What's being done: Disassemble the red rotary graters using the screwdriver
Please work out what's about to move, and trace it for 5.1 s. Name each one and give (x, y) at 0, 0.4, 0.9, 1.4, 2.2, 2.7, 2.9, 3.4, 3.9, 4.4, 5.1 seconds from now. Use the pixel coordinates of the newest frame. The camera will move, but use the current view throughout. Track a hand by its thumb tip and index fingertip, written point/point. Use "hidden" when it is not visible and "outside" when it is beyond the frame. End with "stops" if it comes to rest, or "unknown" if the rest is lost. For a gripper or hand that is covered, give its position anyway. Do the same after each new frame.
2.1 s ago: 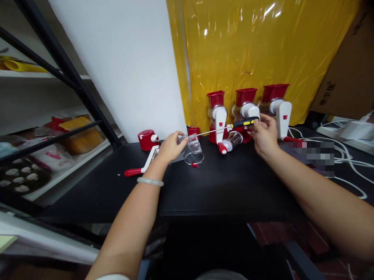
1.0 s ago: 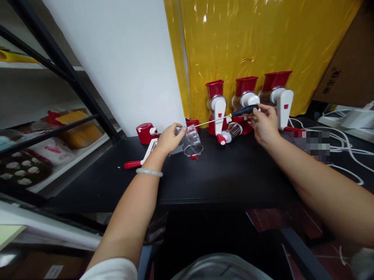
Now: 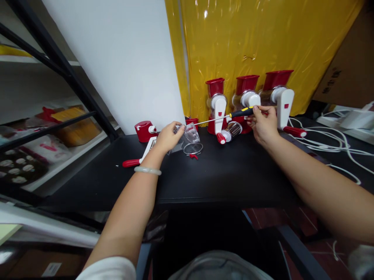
right hand: (254, 104)/(259, 108) (251, 106)/(258, 108) (257, 102)/(260, 109) (252, 105)/(259, 109) (253, 105)/(259, 108) (249, 109)/(257, 108) (249, 108)/(257, 107) (250, 107)/(259, 107) (249, 110)/(258, 108) (252, 105)/(259, 106) (250, 107)/(259, 107)

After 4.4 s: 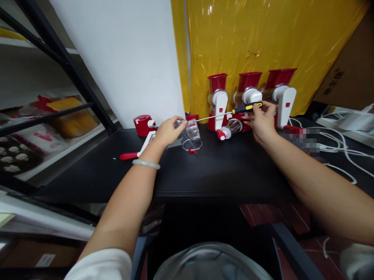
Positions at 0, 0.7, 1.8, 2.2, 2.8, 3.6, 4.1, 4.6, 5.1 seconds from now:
left hand: (186, 122)/(184, 122) (186, 122)/(184, 122) (183, 120)/(181, 120) (184, 120)/(183, 122) (185, 119)/(183, 123) (187, 122)/(185, 125) (190, 126)/(188, 128) (192, 130)/(192, 129) (193, 130)/(193, 128)
right hand: (254, 103)/(260, 104) (252, 104)/(260, 105) (252, 104)/(259, 104) (256, 105)/(262, 103) (259, 104)/(264, 104) (260, 106)/(265, 105) stops

